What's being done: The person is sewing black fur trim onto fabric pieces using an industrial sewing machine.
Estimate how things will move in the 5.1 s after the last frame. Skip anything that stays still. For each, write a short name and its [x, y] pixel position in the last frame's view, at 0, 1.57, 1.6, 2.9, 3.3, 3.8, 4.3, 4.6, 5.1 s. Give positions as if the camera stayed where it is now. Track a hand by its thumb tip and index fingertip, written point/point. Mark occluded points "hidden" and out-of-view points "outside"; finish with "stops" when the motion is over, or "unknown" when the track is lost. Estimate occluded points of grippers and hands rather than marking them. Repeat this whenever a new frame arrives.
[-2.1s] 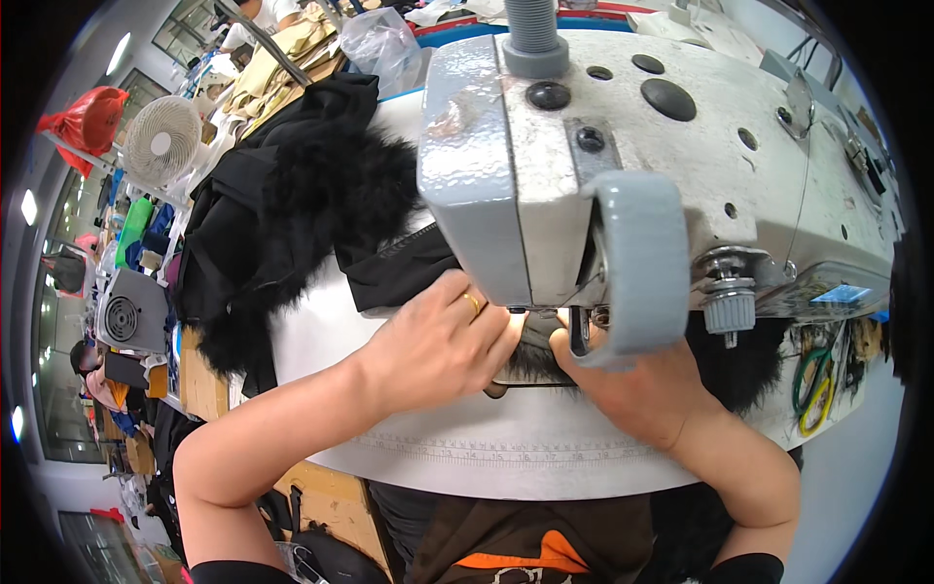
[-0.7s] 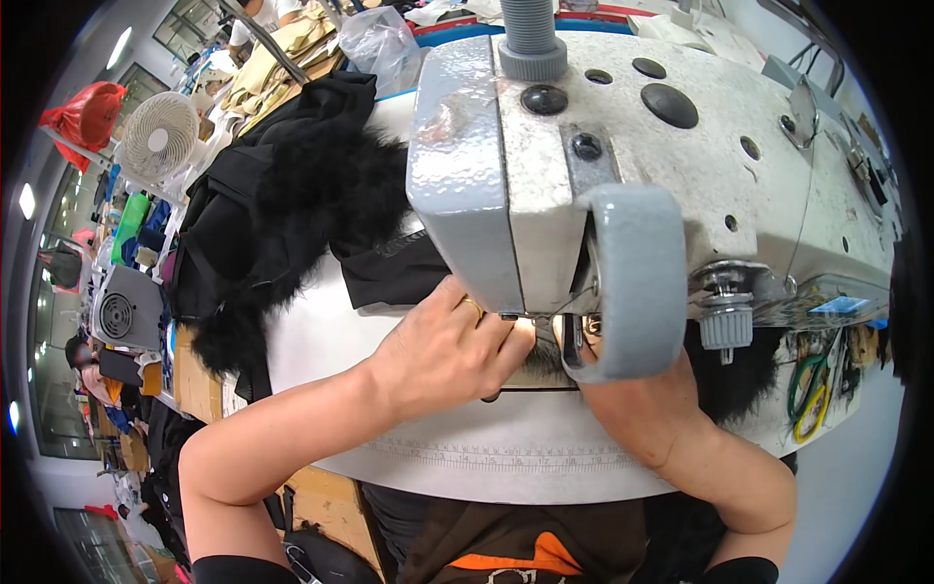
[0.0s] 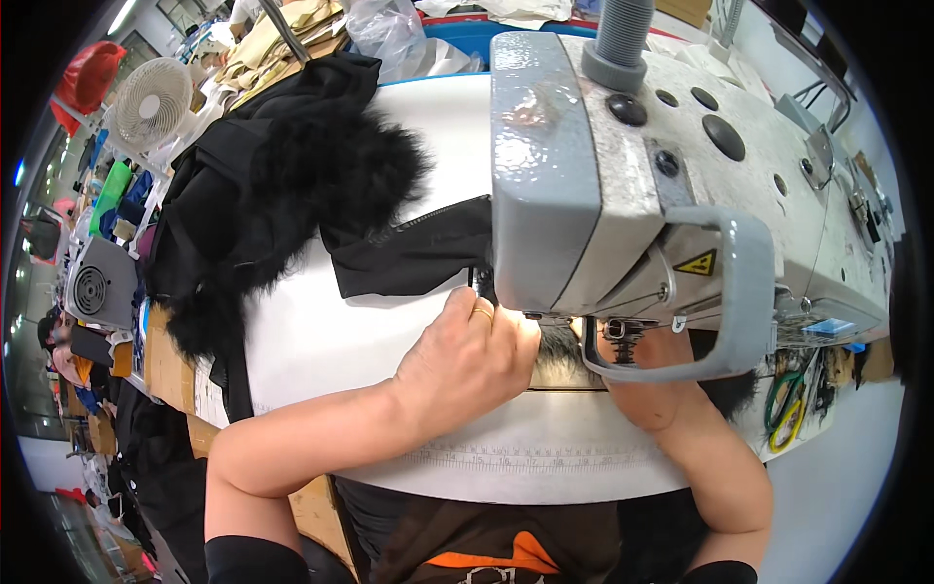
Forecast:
black fur-trimmed garment with long ties: [299, 197] [291, 193] [283, 198] [237, 279] [218, 263] [243, 209] [234, 235] [237, 237] [280, 224]
left hand: [497, 348]/[499, 341] [381, 242]/[378, 239] [370, 251]/[372, 251] [374, 507]/[355, 491] [413, 515]/[414, 492] [194, 345]/[165, 324] [294, 422]/[286, 411] [261, 367]/[244, 333] [342, 311]/[335, 269]
right hand: [602, 341]/[594, 316] [609, 334]/[598, 314] [607, 333]/[596, 311] [484, 547]/[458, 544] [494, 536]/[488, 529] [487, 496]/[487, 484] [339, 529]/[333, 466] [379, 499]/[371, 473] [542, 476]/[540, 433]

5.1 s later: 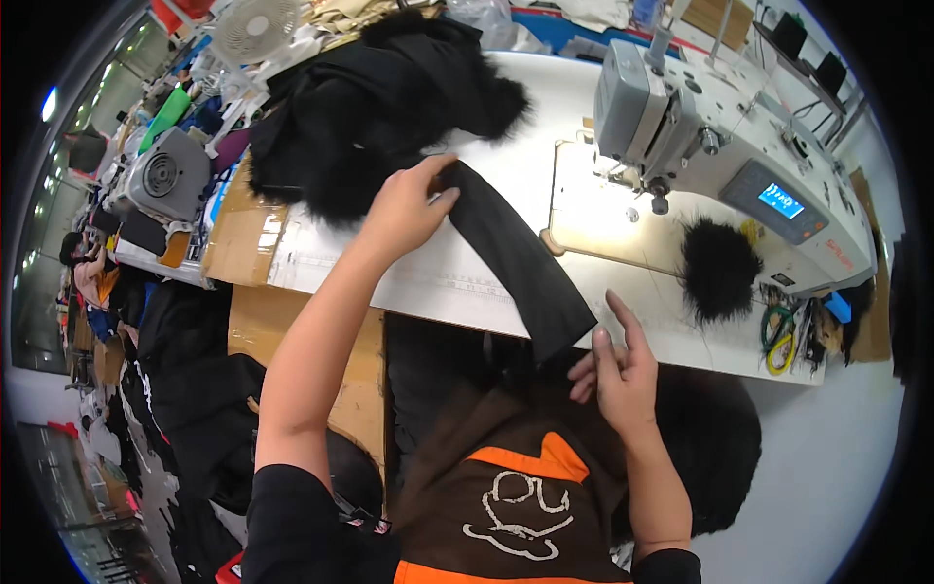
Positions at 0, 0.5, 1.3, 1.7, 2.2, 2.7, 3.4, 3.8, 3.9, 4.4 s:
black fur-trimmed garment with long ties: [387, 134] [406, 122] [417, 119] [417, 119] [417, 119] [417, 119] [403, 128] [403, 120] stops
black fur trim piece: [718, 270] [718, 270] [740, 268] [685, 285] [663, 325] [650, 320] [727, 309] [691, 304] [683, 298] [660, 295]
left hand: [454, 189]/[451, 161] [457, 179]/[434, 145] [469, 212]/[467, 175] [652, 333]/[657, 333] [611, 372]/[619, 353] [584, 358]/[603, 333] [524, 344]/[534, 321] [465, 281]/[471, 263] [464, 255]/[466, 237] [486, 263]/[467, 245]
right hand: [598, 332]/[594, 304] [575, 325]/[581, 307] [760, 272]/[761, 268] [696, 346]/[694, 327] [653, 339]/[644, 317] [703, 335]/[665, 332] [727, 336]/[718, 326] [673, 332]/[665, 326] [665, 329]/[659, 327] [649, 326]/[648, 332]

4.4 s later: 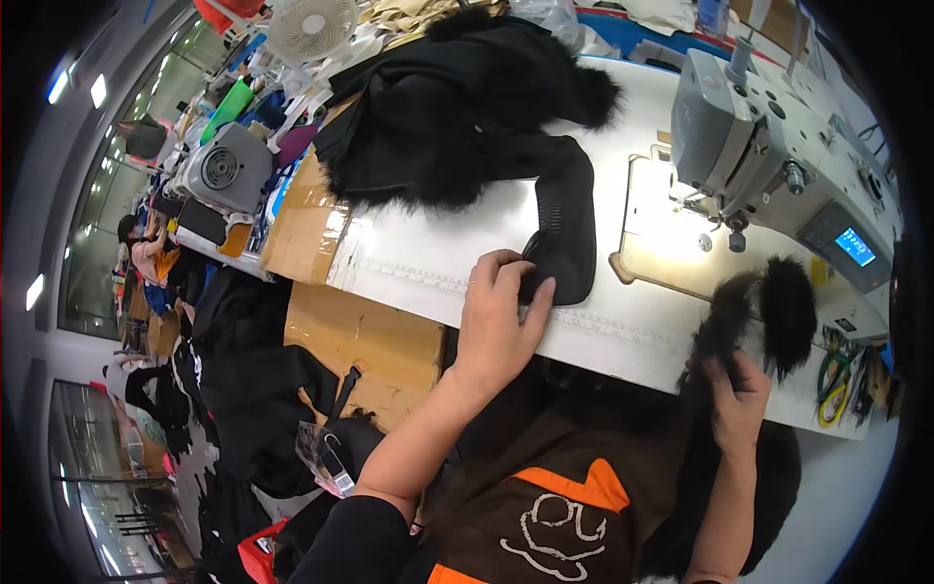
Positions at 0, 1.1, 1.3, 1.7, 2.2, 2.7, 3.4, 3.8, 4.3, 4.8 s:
black fur trim piece: [722, 333] [653, 286] [635, 284] [592, 322] [611, 323] [625, 312] [600, 317] stops
left hand: [548, 285]/[530, 264] [628, 265]/[638, 255] [636, 269]/[620, 266] [564, 291]/[570, 258] [594, 320]/[591, 305] [601, 289]/[608, 273] [586, 331]/[607, 297] [575, 317]/[579, 300] stops
right hand: [707, 364]/[705, 370] [623, 333]/[623, 318] [619, 343]/[623, 325] [616, 386]/[614, 365] [610, 397]/[609, 373] [609, 387]/[609, 362] [620, 335]/[623, 322] [629, 335]/[623, 311] [631, 340]/[626, 314] [647, 334]/[632, 314]

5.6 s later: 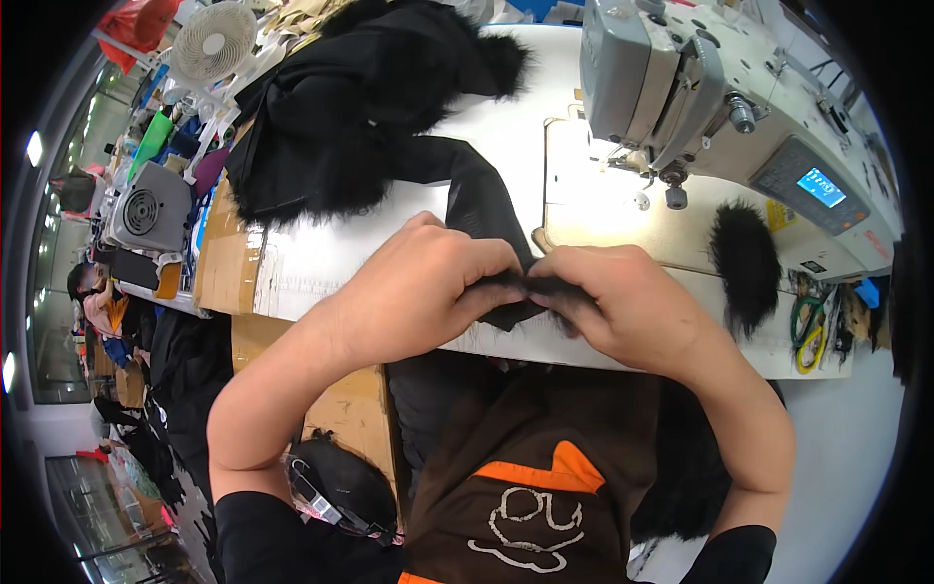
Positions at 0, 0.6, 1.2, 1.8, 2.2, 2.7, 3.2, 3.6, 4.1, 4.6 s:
black fur-trimmed garment with long ties: [365, 120] [376, 112] [407, 96] [394, 105] stops
black fur trim piece: [537, 292] [554, 239] [590, 222] [589, 204] [592, 199] [595, 214] [589, 187] [590, 185] [590, 175] [586, 172]
left hand: [514, 294]/[505, 282] [540, 297]/[546, 279] [568, 219]/[582, 209] [561, 234]/[571, 215] [572, 236]/[586, 218] [567, 234]/[574, 220] [564, 223]/[569, 212] [566, 221]/[568, 212] [566, 214]/[571, 207] [568, 209]/[575, 198]
right hand: [555, 299]/[539, 275] [606, 287]/[578, 271] [636, 257]/[631, 238] [637, 245]/[616, 214] [638, 255]/[613, 220] [653, 263]/[627, 241] [664, 234]/[643, 220] [660, 240]/[643, 219] [667, 235]/[660, 209] [657, 230]/[655, 211]

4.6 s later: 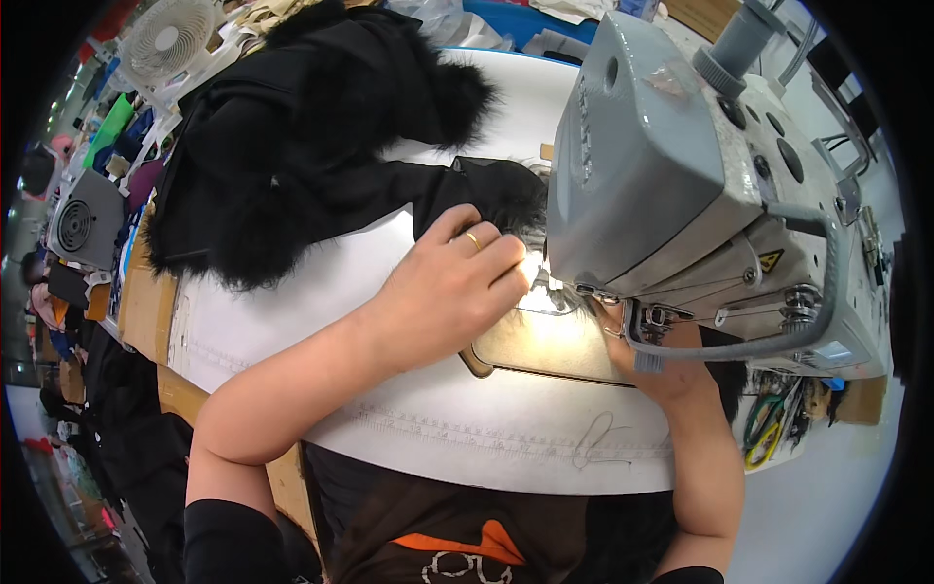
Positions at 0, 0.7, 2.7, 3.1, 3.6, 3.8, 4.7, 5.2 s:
black fur trim piece: [533, 248] [512, 318] [545, 300] [546, 298] [547, 297] [540, 308] [528, 326] [541, 298]
left hand: [502, 302]/[512, 289] [472, 300]/[484, 289] [486, 309]/[504, 279] [477, 297]/[473, 287] [484, 295]/[490, 280] [489, 332]/[501, 309] [476, 317]/[488, 301] [498, 301]/[494, 288]
right hand: [609, 319]/[610, 295] [576, 342]/[553, 324] [607, 335]/[614, 300] [610, 330]/[617, 304] [605, 335]/[608, 307] [585, 345]/[575, 315] [601, 343]/[559, 315] [604, 328]/[606, 309]

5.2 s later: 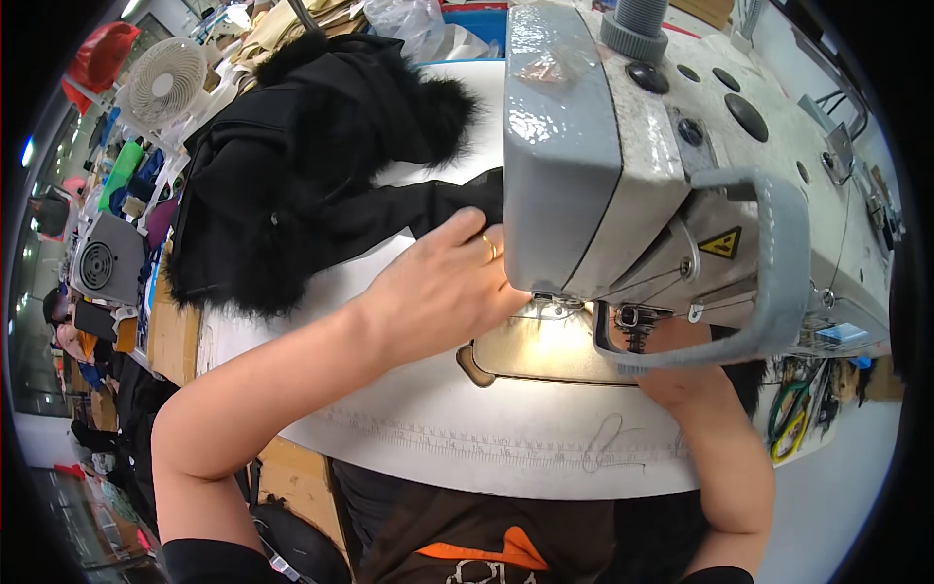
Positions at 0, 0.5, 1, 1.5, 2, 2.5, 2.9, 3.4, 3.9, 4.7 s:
black fur trim piece: [543, 302] [548, 305] [551, 301] [551, 303] [528, 320] [532, 335] [540, 336] [537, 330] [555, 311] [561, 310]
left hand: [499, 309]/[494, 297] [485, 307]/[484, 305] [488, 307]/[489, 302] [492, 313]/[493, 306] [509, 372]/[518, 347] [484, 320]/[498, 301] [477, 346]/[490, 323] [483, 359]/[489, 339] [495, 317]/[497, 312] [491, 307]/[498, 299]
right hand: [612, 327]/[612, 307] [621, 330]/[616, 311] [624, 337]/[632, 316] [629, 318]/[632, 288] [570, 365]/[545, 326] [605, 351]/[565, 327] [612, 342]/[581, 322] [604, 352]/[573, 343] [614, 335]/[611, 307] [620, 322]/[619, 306]

